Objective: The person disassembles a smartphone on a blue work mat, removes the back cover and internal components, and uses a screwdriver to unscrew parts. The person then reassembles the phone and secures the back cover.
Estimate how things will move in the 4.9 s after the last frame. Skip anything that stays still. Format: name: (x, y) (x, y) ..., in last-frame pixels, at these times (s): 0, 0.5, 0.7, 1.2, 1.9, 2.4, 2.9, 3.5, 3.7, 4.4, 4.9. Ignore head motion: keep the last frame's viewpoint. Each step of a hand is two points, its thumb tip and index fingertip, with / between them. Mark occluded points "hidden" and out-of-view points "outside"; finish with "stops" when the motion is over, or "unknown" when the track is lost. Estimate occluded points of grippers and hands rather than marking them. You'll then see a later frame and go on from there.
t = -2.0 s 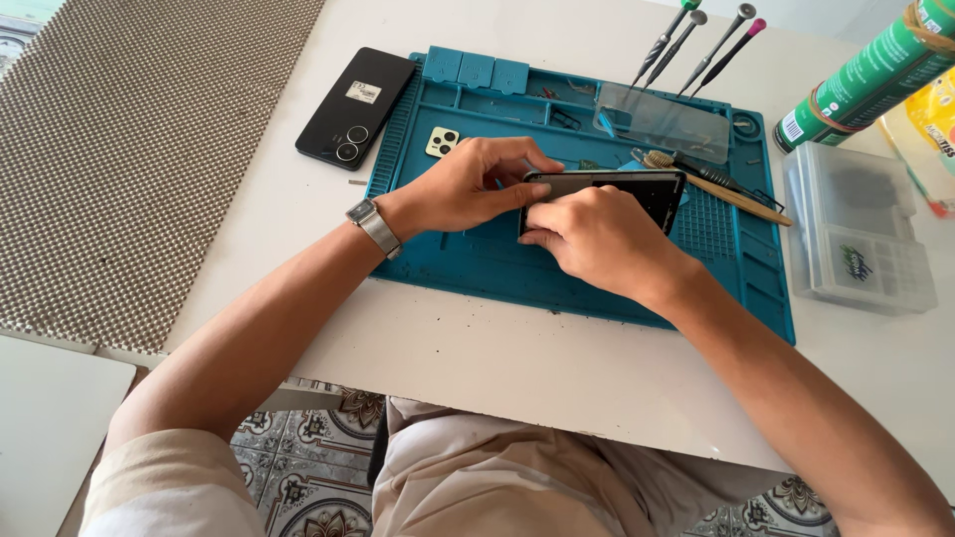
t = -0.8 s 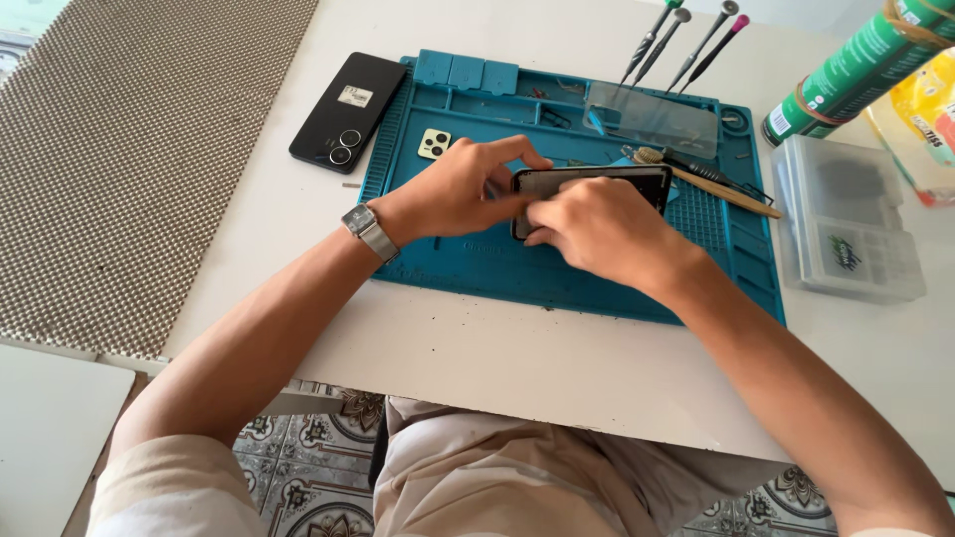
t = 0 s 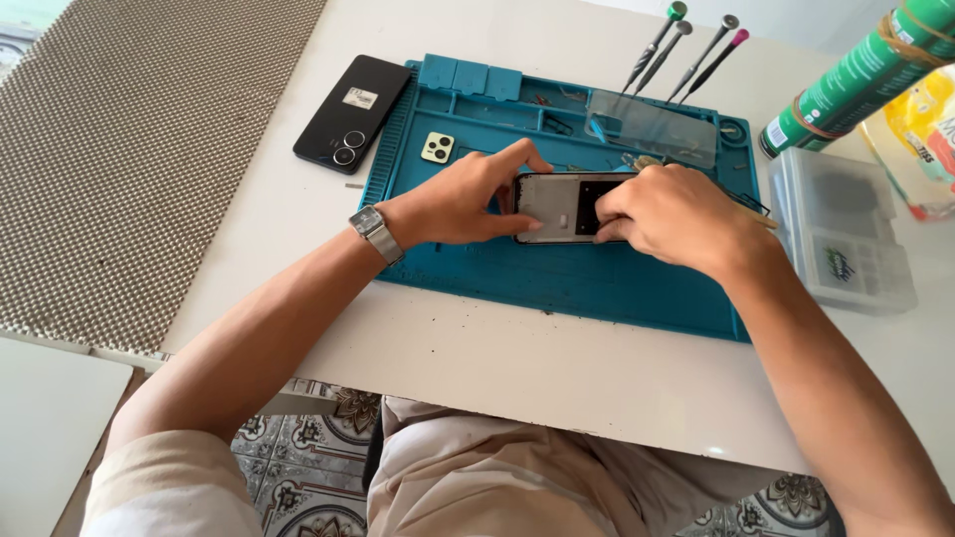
left hand: (534, 228)/(541, 174) (537, 222)/(542, 172) (537, 224)/(540, 173) (539, 225)/(541, 175) (535, 223)/(540, 172) (530, 225)/(550, 160) (535, 235)/(565, 189) (551, 239)/(547, 206) stops
right hand: (606, 235)/(603, 226) (624, 229)/(611, 221) (581, 231)/(569, 231) (587, 236)/(583, 229) (557, 230)/(555, 231) (615, 231)/(608, 232) (623, 242)/(628, 237) (674, 232)/(666, 226) (670, 244)/(668, 219) (697, 246)/(656, 238) (694, 244)/(653, 237)

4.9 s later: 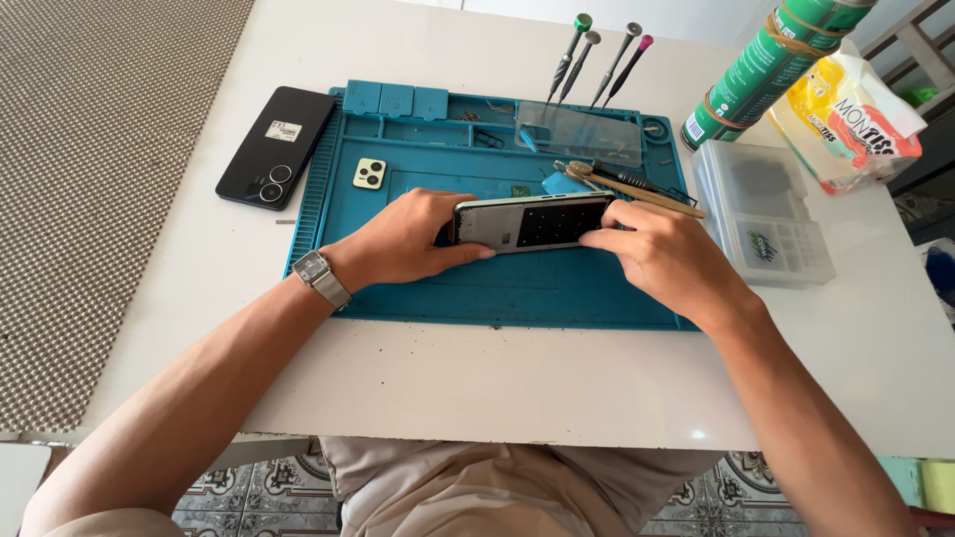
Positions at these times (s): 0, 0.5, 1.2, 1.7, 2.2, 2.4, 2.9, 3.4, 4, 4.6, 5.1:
opened smartphone: (533, 224) (533, 220) (534, 218) (533, 215) (532, 213) (530, 213) (530, 215) (530, 213) (525, 207) (521, 187) (522, 176)
small gray pry pick: (588, 240) (588, 239) hidden hidden hidden hidden hidden hidden (591, 207) (601, 200) (605, 197)
left hand: (489, 259)/(483, 220) (489, 255)/(481, 218) (487, 255)/(483, 221) (488, 253)/(486, 213) (492, 250)/(482, 212) (489, 249)/(479, 214) (490, 252)/(486, 211) (489, 251)/(483, 212) (495, 225)/(503, 169) (496, 218)/(471, 119) (489, 179)/(448, 150)
right hand: (626, 244)/(588, 241) (602, 240)/(591, 231) (564, 240)/(555, 238) (548, 246)/(528, 242) (549, 250)/(523, 242) (587, 231)/(566, 232) (584, 229)/(564, 233) (630, 226)/(608, 231) (600, 208)/(601, 206) (606, 197)/(612, 199) (610, 192)/(614, 194)

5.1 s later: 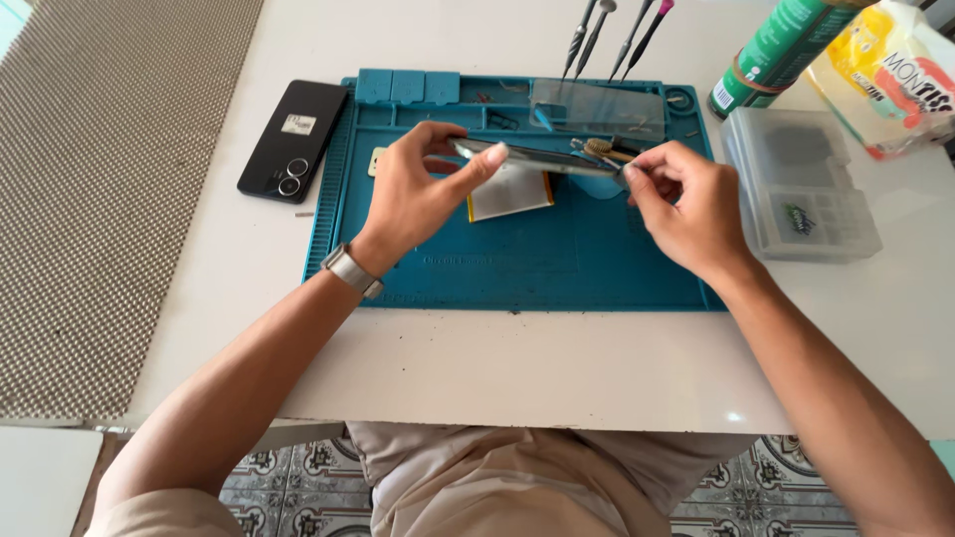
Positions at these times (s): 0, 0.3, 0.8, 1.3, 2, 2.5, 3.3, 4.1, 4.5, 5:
opened smartphone: (534, 158) (530, 149) (533, 180) (537, 183) (551, 188) (558, 251) (552, 251) (547, 255) (552, 258) (516, 235)
small gray pry pick: (624, 176) (618, 180) (634, 170) (635, 170) (657, 156) (633, 171) (622, 183) (625, 190) (625, 190) hidden
black and silver precision screwdriver: hidden hidden hidden hidden hidden hidden hidden (659, 155) (677, 138) (627, 170)
left hand: (499, 164)/(457, 136) (486, 136)/(454, 151) (493, 211)/(468, 155) (520, 216)/(483, 146) (521, 208)/(507, 157) (518, 293)/(530, 219) (514, 294)/(531, 231) (489, 234)/(477, 195) (518, 300)/(518, 227) (481, 275)/(494, 205)
right hand: (629, 171)/(634, 173) (627, 174)/(630, 174) (642, 165)/(646, 167) (644, 164)/(649, 165) (669, 153)/(672, 151) (642, 172)/(644, 174) (645, 194)/(634, 180) (646, 162)/(656, 148) (653, 152)/(667, 136) (612, 198)/(633, 131)

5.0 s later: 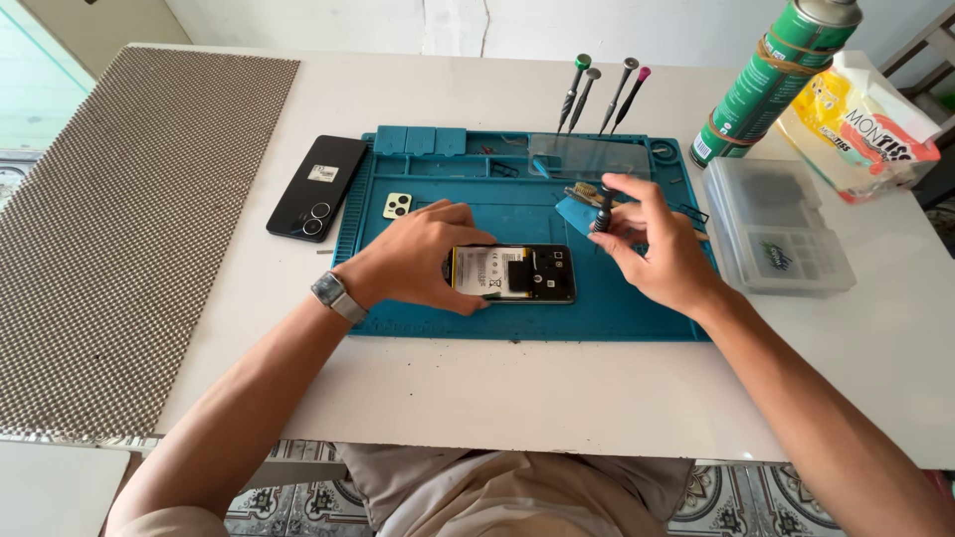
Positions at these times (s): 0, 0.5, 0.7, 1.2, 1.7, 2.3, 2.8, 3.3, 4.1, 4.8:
black and silver precision screwdriver: (604, 213) (561, 208) (546, 196) (551, 208) (552, 208) (550, 210) (553, 209) (547, 218) (538, 225) (549, 214)
left hand: (478, 309)/(490, 246) (488, 314)/(499, 244) (489, 311)/(500, 243) (487, 312)/(498, 244) (488, 310)/(500, 245) (492, 312)/(503, 245) (495, 314)/(506, 246) (507, 255)/(522, 186) (529, 204)/(531, 226) (517, 190)/(534, 210)
right hand: (597, 238)/(611, 180) (553, 233)/(577, 185) (538, 219)/(552, 166) (541, 224)/(560, 175) (540, 227)/(558, 177) (542, 231)/(560, 173) (543, 231)/(561, 175) (551, 229)/(545, 191) (542, 227)/(533, 194) (562, 206)/(557, 181)

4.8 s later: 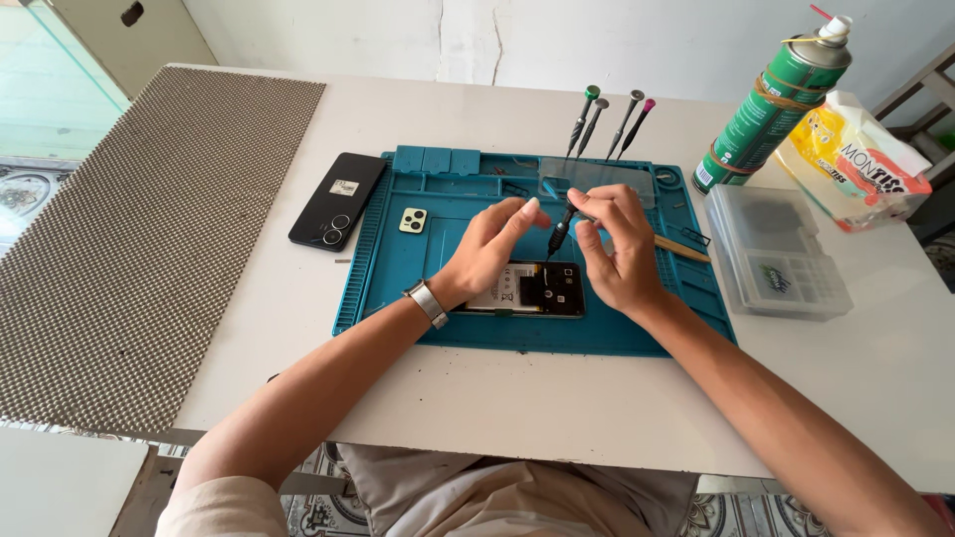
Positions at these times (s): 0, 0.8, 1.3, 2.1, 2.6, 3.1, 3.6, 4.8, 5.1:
black and silver precision screwdriver: (561, 230) (551, 239) (552, 240) (564, 232) (564, 233) (604, 206) (613, 218) (561, 258) (562, 261)
left hand: (531, 206)/(546, 226) (530, 205)/(552, 225) (531, 201)/(548, 234) (515, 189)/(548, 230) (521, 191)/(530, 247) (548, 225)/(553, 225) (537, 229)/(543, 216) (542, 220)/(557, 258) (518, 203)/(516, 266)
right hand: (574, 222)/(569, 199) (555, 246)/(553, 222) (559, 246)/(558, 224) (569, 230)/(570, 206) (555, 248)/(567, 219) (602, 208)/(640, 178) (606, 218)/(632, 187) (555, 270)/(563, 245) (556, 269)/(561, 250)

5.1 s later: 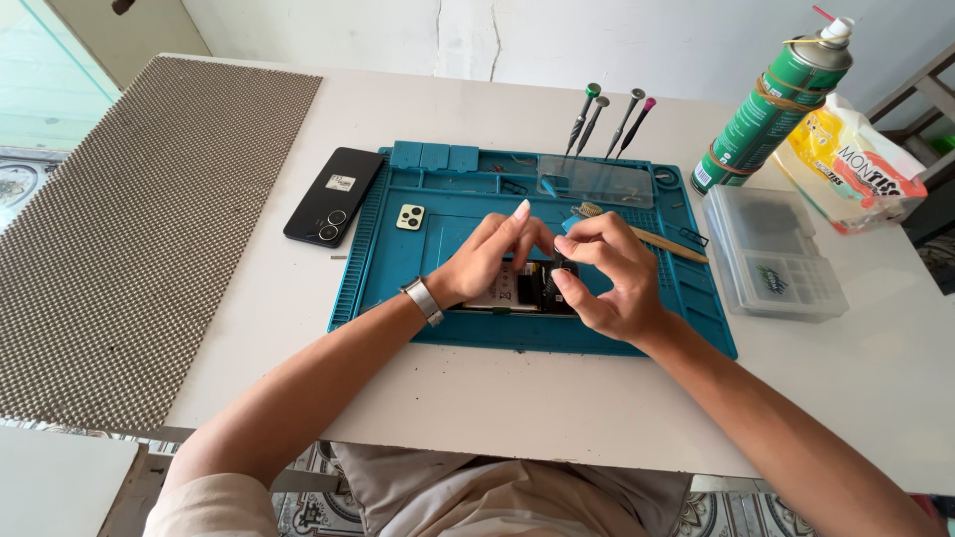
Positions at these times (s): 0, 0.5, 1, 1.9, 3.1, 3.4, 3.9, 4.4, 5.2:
left hand: (518, 203)/(514, 266) (531, 221)/(542, 277) (523, 203)/(512, 268) (521, 210)/(493, 268) (537, 208)/(560, 258) (536, 210)/(560, 259) (522, 196)/(508, 262) (529, 219)/(549, 267) (541, 217)/(562, 256)
right hand: (555, 270)/(561, 251) (560, 265)/(570, 254) (561, 269)/(570, 258) (560, 275)/(567, 268) (562, 257)/(574, 246) (563, 254)/(574, 244) (549, 269)/(561, 260) (556, 256)/(566, 251) (564, 251)/(584, 228)

